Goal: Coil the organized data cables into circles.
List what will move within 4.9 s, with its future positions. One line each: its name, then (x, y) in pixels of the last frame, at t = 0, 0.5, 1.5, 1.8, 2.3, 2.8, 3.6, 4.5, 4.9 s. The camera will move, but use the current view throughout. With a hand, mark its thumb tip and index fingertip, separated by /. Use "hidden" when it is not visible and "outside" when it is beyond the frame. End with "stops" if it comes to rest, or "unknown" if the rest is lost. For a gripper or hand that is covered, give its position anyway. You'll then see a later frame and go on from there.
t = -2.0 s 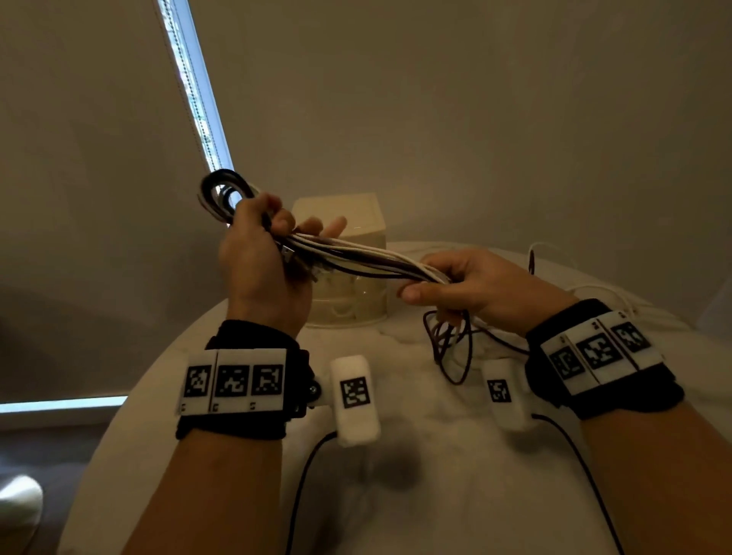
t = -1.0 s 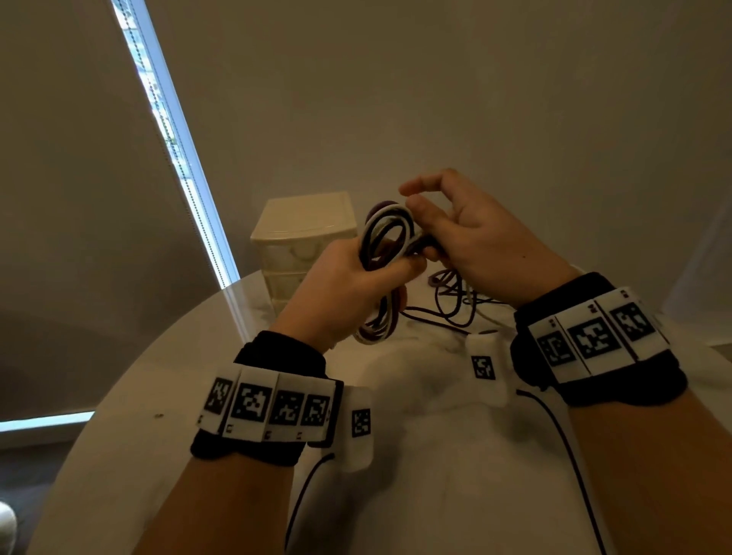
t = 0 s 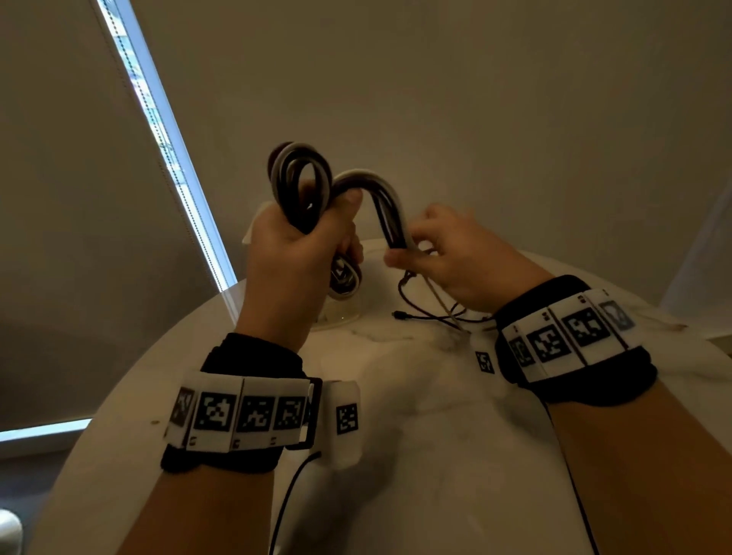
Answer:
bundle of black and white data cables: (326, 212) (334, 219) (376, 250) (369, 248) (280, 202) (328, 240) (403, 253) (284, 216) (289, 203)
left hand: (349, 196)/(351, 224) (361, 222)/(357, 227) (390, 268)/(397, 271) (396, 263)/(409, 244) (302, 184)/(309, 198) (353, 244)/(345, 259) (458, 278)/(452, 244) (298, 186)/(306, 199) (306, 183)/(314, 190)
right hand: (383, 254)/(386, 260) (391, 215)/(380, 222) (386, 255)/(394, 262) (387, 237)/(386, 236) (349, 295)/(340, 280) (415, 256)/(416, 252) (440, 228)/(432, 224) (382, 283)/(387, 282) (423, 209)/(420, 201)

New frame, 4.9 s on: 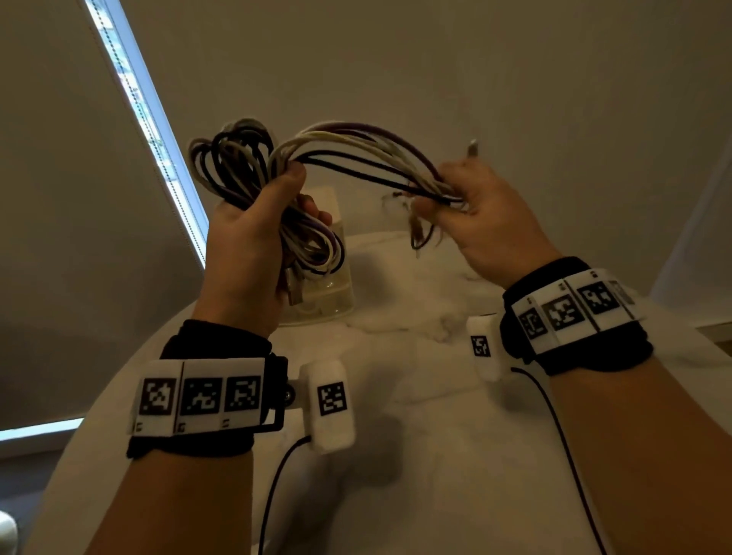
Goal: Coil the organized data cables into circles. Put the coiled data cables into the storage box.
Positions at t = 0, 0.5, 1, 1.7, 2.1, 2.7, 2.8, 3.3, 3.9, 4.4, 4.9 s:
bundle of black and white data cables: (280, 195) (333, 229) (343, 245) (357, 241) (362, 247) (368, 239) (369, 241) (325, 219) (318, 223) (315, 218) (282, 210)
left hand: (297, 175)/(305, 182) (357, 221)/(360, 241) (377, 252)/(376, 251) (384, 246)/(401, 213) (402, 261)/(411, 220) (400, 247)/(415, 228) (407, 236)/(424, 226) (359, 214)/(362, 201) (362, 214)/(358, 220) (353, 202)/(353, 208) (316, 199)/(316, 198)
right hand: (414, 201)/(411, 193) (373, 233)/(384, 169) (408, 200)/(397, 183) (386, 170)/(355, 181) (377, 177)/(356, 167) (388, 170)/(363, 128) (388, 171)/(366, 129) (345, 271)/(330, 248) (341, 261)/(333, 277) (345, 278)/(331, 266) (364, 292)/(369, 302)

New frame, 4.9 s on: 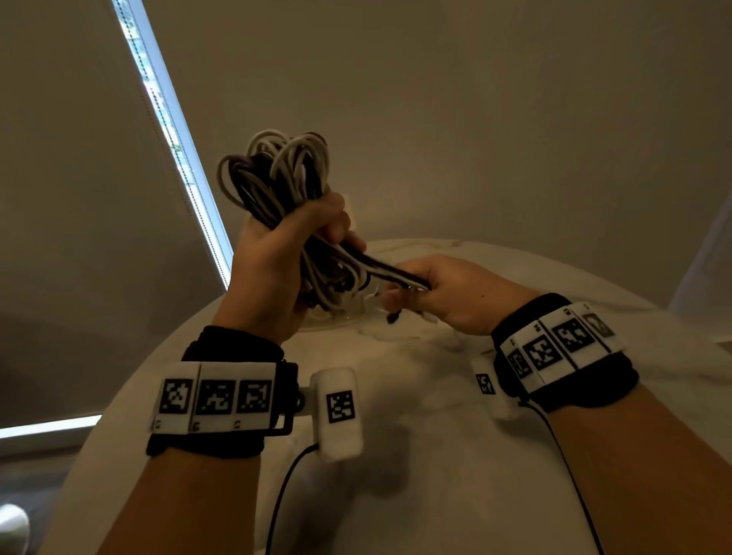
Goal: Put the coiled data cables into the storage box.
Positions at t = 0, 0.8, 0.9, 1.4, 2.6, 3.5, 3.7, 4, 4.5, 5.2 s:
bundle of black and white data cables: (300, 217) (396, 260) (397, 261) (387, 266) (344, 254) (307, 242) (327, 249) (354, 248) (302, 232) (345, 232)
left hand: (334, 208)/(334, 207) (435, 274)/(448, 244) (431, 277)/(444, 250) (421, 274)/(431, 254) (381, 267)/(385, 253) (336, 232)/(335, 242) (357, 244)/(363, 244) (386, 244)/(395, 228) (329, 216)/(333, 223) (371, 215)/(374, 212)
right hand: (378, 300)/(383, 310) (407, 261)/(411, 218) (401, 263)/(410, 220) (408, 263)/(405, 238) (392, 247)/(409, 168) (419, 217)/(412, 232) (423, 217)/(408, 227) (399, 243)/(388, 266) (400, 272)/(390, 273) (388, 217)/(399, 197)

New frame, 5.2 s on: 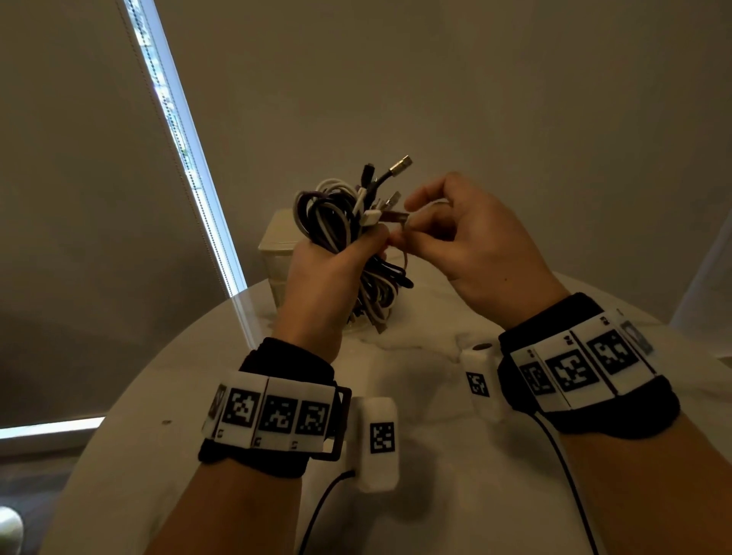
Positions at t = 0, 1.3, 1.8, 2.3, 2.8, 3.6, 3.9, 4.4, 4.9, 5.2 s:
bundle of black and white data cables: (352, 243) (365, 252) (346, 245) (339, 245) (270, 260) (258, 259) (252, 254) (302, 324) (333, 329) (333, 334)
cream plastic drawer with loop handle: (338, 321) (338, 321) (338, 321) (338, 321) (338, 321) (319, 326) (313, 342) (325, 372) stops
left hand: (378, 227)/(381, 223) (399, 243)/(400, 228) (378, 248)/(377, 227) (365, 232)/(369, 229) (295, 253)/(291, 255) (278, 251)/(276, 257) (276, 244)/(276, 239) (328, 322)/(323, 321) (350, 329)/(323, 333) (353, 304)/(296, 303)
right hand: (395, 229)/(406, 210) (395, 260)/(398, 257) (385, 267)/(382, 265) (388, 255)/(384, 266) (350, 302)/(350, 323) (329, 345)/(330, 332) (319, 382)/(318, 371) (312, 434)/(315, 417) (351, 360)/(343, 362) (357, 320)/(356, 324)

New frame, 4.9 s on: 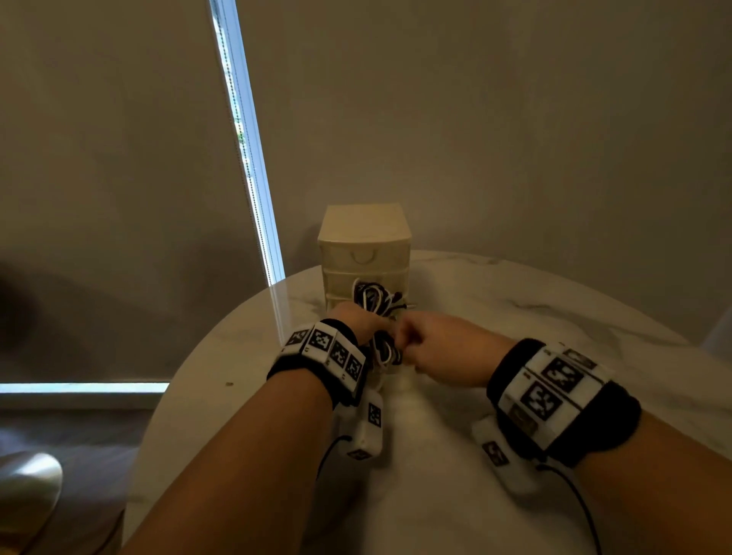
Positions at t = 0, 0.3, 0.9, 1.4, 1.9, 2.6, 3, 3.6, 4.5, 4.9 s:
bundle of black and white data cables: (379, 320) (378, 325) (383, 334) (373, 323) (367, 329) (367, 330) (369, 334) (369, 332) (371, 316) (366, 309)
cream plastic drawer with loop handle: (377, 360) (377, 360) (377, 360) (377, 360) (377, 360) (377, 360) (366, 360) (369, 345) (370, 330) (366, 324)
left hand: (395, 322)/(368, 323) (401, 299)/(345, 294) (354, 294)/(347, 305) (350, 296)/(347, 292) (344, 311)/(347, 320) (356, 332)/(351, 339) (359, 328)/(355, 322) (368, 317)/(353, 320) (354, 329)/(348, 317) (349, 315)/(348, 305)
right hand: (403, 347)/(395, 349) (404, 314)/(401, 318) (389, 327)/(395, 318) (357, 350)/(360, 333) (349, 357)/(365, 288) (349, 352)/(359, 304) (359, 391)/(369, 312) (374, 370)/(370, 314) (377, 335)/(384, 326) (381, 322)/(380, 317)

